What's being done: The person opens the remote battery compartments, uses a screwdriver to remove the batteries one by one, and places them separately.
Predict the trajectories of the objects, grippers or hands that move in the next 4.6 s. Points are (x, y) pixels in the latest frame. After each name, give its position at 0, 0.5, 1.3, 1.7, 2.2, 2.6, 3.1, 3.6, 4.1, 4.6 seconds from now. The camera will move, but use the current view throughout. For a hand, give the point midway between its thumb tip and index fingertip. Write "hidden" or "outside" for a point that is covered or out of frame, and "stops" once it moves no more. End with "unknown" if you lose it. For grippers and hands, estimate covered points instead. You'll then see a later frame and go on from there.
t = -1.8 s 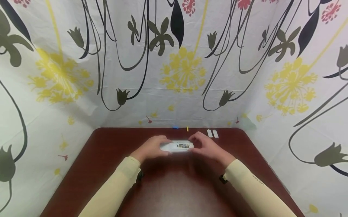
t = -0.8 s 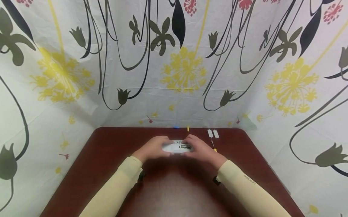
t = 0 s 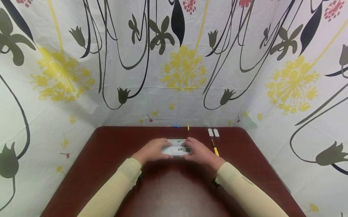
left hand: (177, 152) (175, 154) (173, 156) stops

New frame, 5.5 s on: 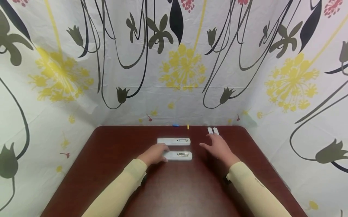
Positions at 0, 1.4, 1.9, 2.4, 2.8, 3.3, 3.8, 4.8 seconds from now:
right hand: (207, 141) (216, 146) (217, 147) (217, 147) (216, 148) (216, 149) (216, 150) (217, 145)

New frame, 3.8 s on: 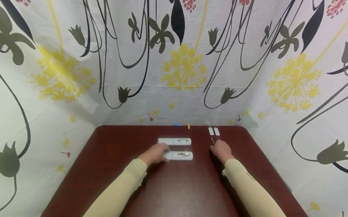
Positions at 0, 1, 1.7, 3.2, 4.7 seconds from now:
yellow-handled screwdriver: (216, 148) (216, 146) (206, 144) (194, 148) (197, 148)
right hand: (217, 150) (217, 145) (207, 144) (196, 151) (199, 152)

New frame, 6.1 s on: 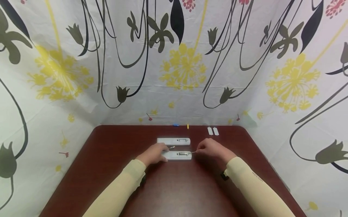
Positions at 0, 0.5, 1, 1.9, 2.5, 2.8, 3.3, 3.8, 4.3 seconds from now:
yellow-handled screwdriver: (198, 151) (197, 150) (194, 149) (191, 147) (194, 149) (195, 149) (195, 140) (194, 141) (194, 143)
small metallic battery: (184, 155) (184, 155) (184, 155) (184, 155) (184, 154) (184, 153) (188, 146) stops
right hand: (200, 153) (200, 154) (197, 151) (193, 147) (197, 152) (196, 152) (192, 143) stops

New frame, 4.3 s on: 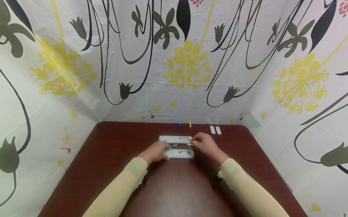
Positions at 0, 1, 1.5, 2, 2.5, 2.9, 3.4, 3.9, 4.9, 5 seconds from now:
yellow-handled screwdriver: (197, 142) (196, 141) (199, 142) (207, 142) (213, 143) (218, 144) (221, 144) (222, 144) (221, 147) (220, 148)
right hand: (194, 143) (196, 141) (199, 141) (207, 141) (213, 141) (217, 141) (221, 140) (223, 141) (223, 147) (222, 148)

